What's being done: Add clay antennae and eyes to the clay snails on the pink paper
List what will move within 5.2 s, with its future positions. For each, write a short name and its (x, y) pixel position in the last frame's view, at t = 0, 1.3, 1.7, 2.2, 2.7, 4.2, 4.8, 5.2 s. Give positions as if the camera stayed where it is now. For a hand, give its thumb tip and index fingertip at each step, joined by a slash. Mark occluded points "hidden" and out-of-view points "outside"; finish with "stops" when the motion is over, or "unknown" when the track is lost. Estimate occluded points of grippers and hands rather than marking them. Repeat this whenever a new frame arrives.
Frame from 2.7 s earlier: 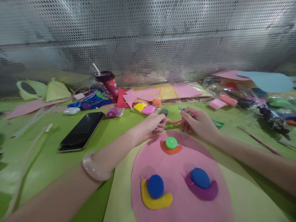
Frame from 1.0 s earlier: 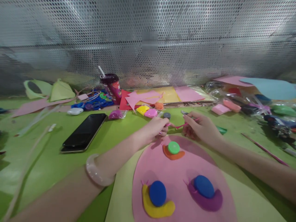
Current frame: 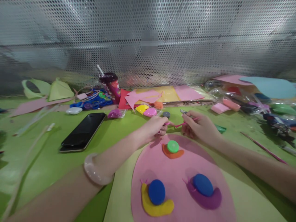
pink plastic sculpting tool: (182, 124) (180, 126) (181, 127) (181, 126) (181, 125) (180, 125) (188, 120) (190, 121)
left hand: (169, 123)/(175, 124) (169, 122)/(172, 123) (169, 122)/(170, 123) (169, 121)/(170, 123) (169, 121)/(168, 124) (167, 121)/(171, 122) (166, 114)/(166, 119) (167, 122)/(172, 121)
right hand: (180, 116)/(187, 124) (178, 122)/(186, 130) (178, 121)/(185, 130) (178, 121)/(185, 130) (178, 121)/(185, 129) (178, 121)/(184, 129) (180, 119)/(181, 124) (182, 119)/(183, 125)

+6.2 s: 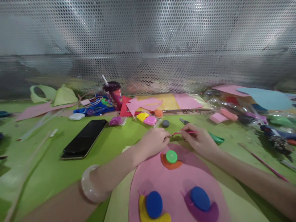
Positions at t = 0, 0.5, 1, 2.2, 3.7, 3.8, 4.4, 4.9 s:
pink plastic sculpting tool: (189, 132) (188, 132) (188, 133) (193, 129) (190, 129) (190, 130) (186, 153) (184, 155)
left hand: (165, 136)/(170, 139) (165, 136)/(170, 138) (165, 135)/(170, 138) (170, 136)/(170, 140) (160, 158)/(164, 161) (160, 158)/(164, 159) (154, 164)/(160, 169) (151, 165)/(157, 169)
right hand: (180, 131)/(182, 136) (180, 131)/(181, 136) (179, 131)/(180, 136) (183, 126)/(184, 133) (181, 129)/(181, 134) (182, 128)/(182, 134) (178, 151)/(177, 160) (179, 155)/(177, 162)

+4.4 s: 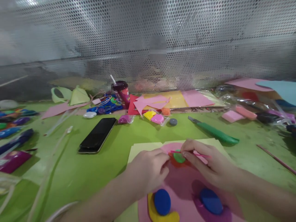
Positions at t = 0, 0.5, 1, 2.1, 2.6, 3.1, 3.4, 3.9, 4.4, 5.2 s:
pink plastic sculpting tool: (195, 154) (193, 156) (197, 153) (200, 148) (186, 158) (178, 153) (196, 161) (195, 146) (195, 159) (205, 143)
small lump of pink clay: hidden hidden hidden hidden (166, 148) (177, 168) (180, 159) (183, 146) (178, 156) (176, 149)
left hand: (162, 163)/(168, 168) (159, 164)/(165, 168) (161, 162)/(166, 167) (166, 159)/(172, 151) (171, 146)/(169, 149) (182, 164)/(177, 141) (180, 158)/(183, 146) (175, 151)/(179, 155) (181, 156)/(180, 156) (176, 150)/(172, 154)
right hand: (187, 151)/(185, 160) (187, 155)/(185, 163) (189, 151)/(186, 156) (191, 145)/(187, 146) (200, 172)/(184, 169) (186, 165)/(170, 161) (185, 159)/(178, 158) (185, 148)/(178, 146) (179, 160)/(170, 155) (187, 140)/(187, 140)

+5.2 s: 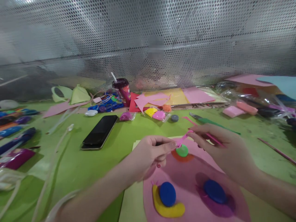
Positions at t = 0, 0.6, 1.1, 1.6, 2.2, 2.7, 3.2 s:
pink plastic sculpting tool: (208, 135) (190, 142) (199, 146) (200, 155) (201, 148) (184, 145) (166, 151)
small lump of pink clay: (179, 142) (179, 143) (183, 152) (180, 157) (169, 141) (168, 142) (158, 137)
left hand: (180, 143)/(175, 148) (182, 147)/(177, 146) (184, 158)/(183, 155) (183, 152)/(183, 155) (170, 138)/(167, 144) (167, 139)/(167, 143) (160, 130)/(158, 135)
right hand: (190, 133)/(190, 134) (190, 156)/(178, 152) (185, 144)/(179, 146) (188, 153)/(182, 156) (191, 147)/(186, 148) (185, 157)/(180, 159) (171, 162)/(174, 172)

